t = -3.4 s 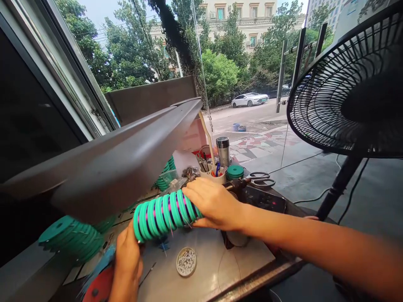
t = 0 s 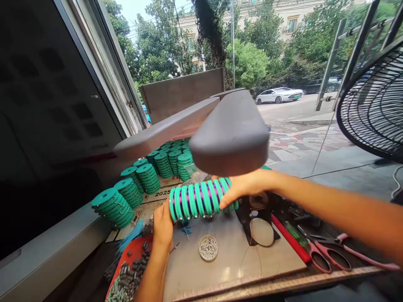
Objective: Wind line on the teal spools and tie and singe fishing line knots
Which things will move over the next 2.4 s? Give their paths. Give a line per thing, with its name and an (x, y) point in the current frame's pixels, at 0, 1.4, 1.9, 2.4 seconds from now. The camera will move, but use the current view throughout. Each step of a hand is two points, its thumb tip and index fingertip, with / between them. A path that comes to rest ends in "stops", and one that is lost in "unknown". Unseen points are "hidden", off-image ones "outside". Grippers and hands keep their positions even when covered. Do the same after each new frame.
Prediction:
left hand: (174, 198)/(172, 212) (180, 237)/(185, 237) (186, 242)/(190, 238) (184, 236)/(188, 239)

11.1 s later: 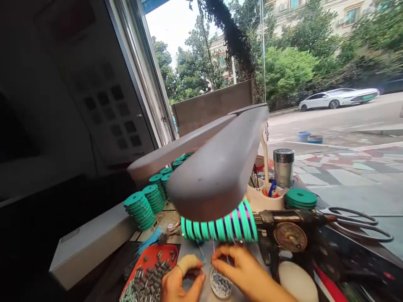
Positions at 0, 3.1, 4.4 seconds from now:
thin blue tube with line: (202, 255) outside outside
left hand: (203, 274)/(202, 264) outside outside
right hand: (214, 262)/(210, 264) outside outside

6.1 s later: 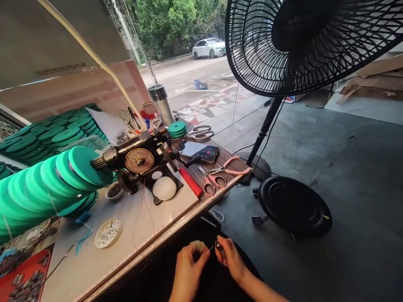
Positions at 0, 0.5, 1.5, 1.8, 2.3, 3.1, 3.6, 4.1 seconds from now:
green lighter: (220, 248) (219, 248) (221, 243) (218, 238) (221, 240) (219, 246) (217, 249) (216, 250)
left hand: (211, 248)/(210, 258) (212, 247)/(211, 258) (210, 248)/(211, 259) (206, 248)/(207, 243) (204, 247)/(205, 252) (202, 248)/(204, 255) stops
right hand: (218, 231)/(223, 259) (217, 232)/(223, 260) (209, 243)/(213, 249) (209, 239)/(211, 246) (209, 243)/(208, 245) (217, 230)/(217, 257) (214, 232)/(220, 259) (212, 234)/(217, 257)

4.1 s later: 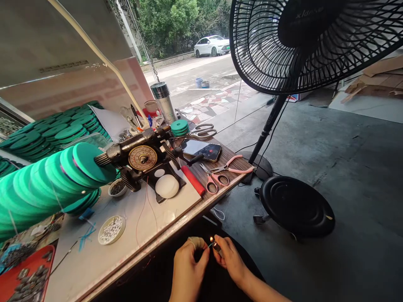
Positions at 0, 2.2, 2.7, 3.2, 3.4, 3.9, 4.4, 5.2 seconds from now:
green lighter: (218, 248) hidden (204, 272) (208, 248) (203, 255) (213, 251) (214, 254) (218, 250)
thin blue tube with line: (210, 246) hidden hidden hidden hidden hidden hidden (200, 260)
left hand: (206, 246)/(208, 253) outside/(160, 286) unknown

